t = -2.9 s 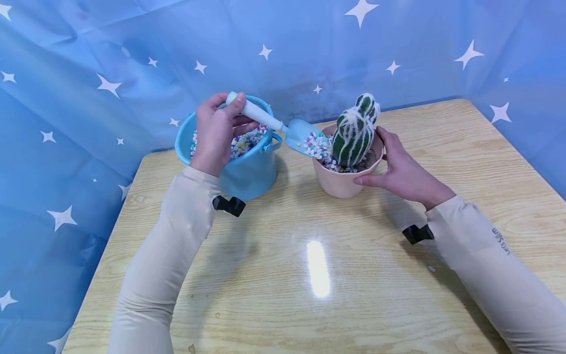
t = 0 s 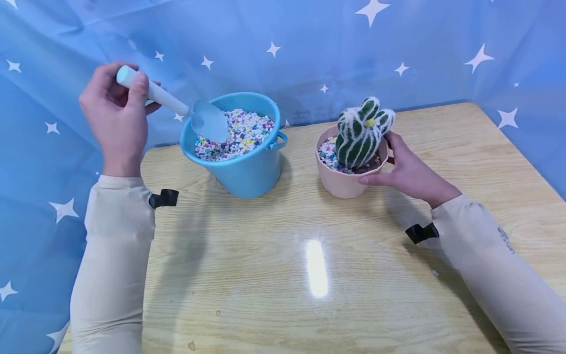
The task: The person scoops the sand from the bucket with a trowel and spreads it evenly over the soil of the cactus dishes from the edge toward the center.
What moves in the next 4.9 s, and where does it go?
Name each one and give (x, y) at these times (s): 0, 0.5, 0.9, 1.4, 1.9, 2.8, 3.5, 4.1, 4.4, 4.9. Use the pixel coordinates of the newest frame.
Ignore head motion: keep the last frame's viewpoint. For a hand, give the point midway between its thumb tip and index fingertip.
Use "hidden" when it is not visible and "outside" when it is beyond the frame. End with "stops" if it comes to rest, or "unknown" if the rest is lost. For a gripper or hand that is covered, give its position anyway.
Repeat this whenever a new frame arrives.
light blue trowel with white handle: hidden (180, 104) (189, 108) (182, 117) (183, 128) (189, 133) (191, 126) (210, 121) (224, 118) (247, 114)

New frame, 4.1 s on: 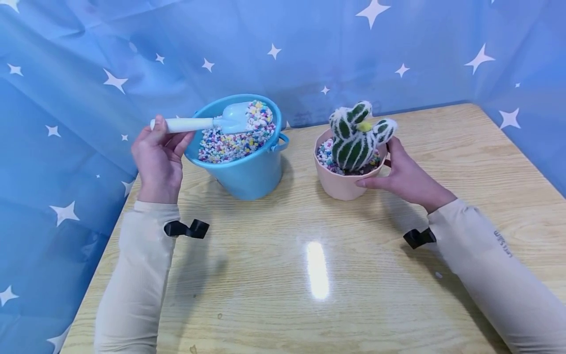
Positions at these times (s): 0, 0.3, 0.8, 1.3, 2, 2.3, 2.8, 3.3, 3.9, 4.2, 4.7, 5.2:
light blue trowel with white handle: (211, 123) (226, 120) (248, 116) (272, 116) (274, 119) (278, 120) (283, 125) (288, 127) (288, 128) (260, 112) (183, 111) (186, 107)
left hand: (170, 117) (186, 111) (209, 101) (233, 95) (238, 93) (241, 93) (249, 94) (256, 90) (259, 86) (218, 76) (147, 74) (182, 77)

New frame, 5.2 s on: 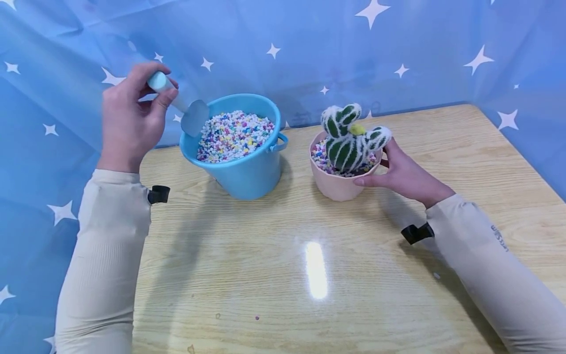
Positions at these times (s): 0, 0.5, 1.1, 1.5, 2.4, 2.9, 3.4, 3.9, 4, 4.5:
light blue trowel with white handle: (182, 106) (184, 112) (178, 122) (178, 130) (191, 134) (199, 129) (219, 126) (238, 126) (242, 127) (256, 130)
left hand: (179, 77) (173, 80) (150, 93) (141, 107) (155, 125) (160, 124) (178, 117) (195, 115) (199, 115) (214, 115)

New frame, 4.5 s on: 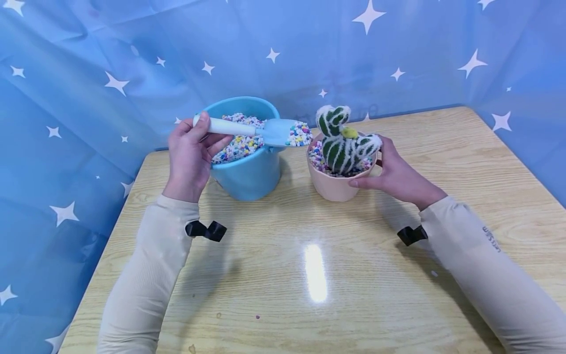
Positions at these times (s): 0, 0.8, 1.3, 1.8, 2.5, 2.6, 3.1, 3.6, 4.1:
light blue trowel with white handle: (254, 131) (269, 136) (274, 137) (278, 139) (286, 137) (287, 137) (274, 128) (195, 108) (183, 118)
left hand: (214, 116) (232, 113) (238, 111) (241, 109) (253, 102) (257, 102) (238, 93) (148, 80) (160, 79)

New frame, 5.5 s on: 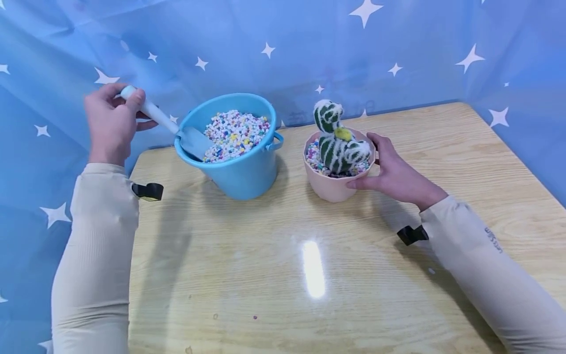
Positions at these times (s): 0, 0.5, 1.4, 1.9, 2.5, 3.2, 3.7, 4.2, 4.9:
light blue trowel with white handle: (173, 127) (172, 133) (179, 137) (184, 133) (213, 126) (242, 124) (253, 125) (262, 130) (265, 132)
left hand: (149, 89) (136, 106) (138, 126) (141, 126) (172, 115) (200, 104) (213, 104) (223, 103) (228, 102)

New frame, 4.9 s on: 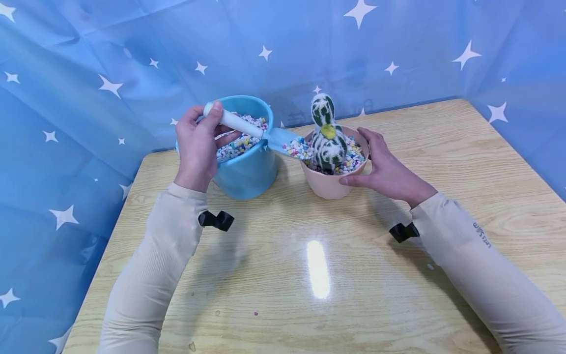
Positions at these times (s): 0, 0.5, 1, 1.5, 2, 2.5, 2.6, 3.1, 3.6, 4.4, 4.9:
light blue trowel with white handle: (261, 133) (265, 135) (274, 136) (280, 134) (284, 133) (249, 123) (239, 122) (182, 115) (168, 123) (173, 129) (178, 135)
left hand: (225, 104) (232, 103) (244, 99) (257, 93) (263, 91) (208, 87) (195, 89) (131, 92) (129, 95) (155, 93) (149, 105)

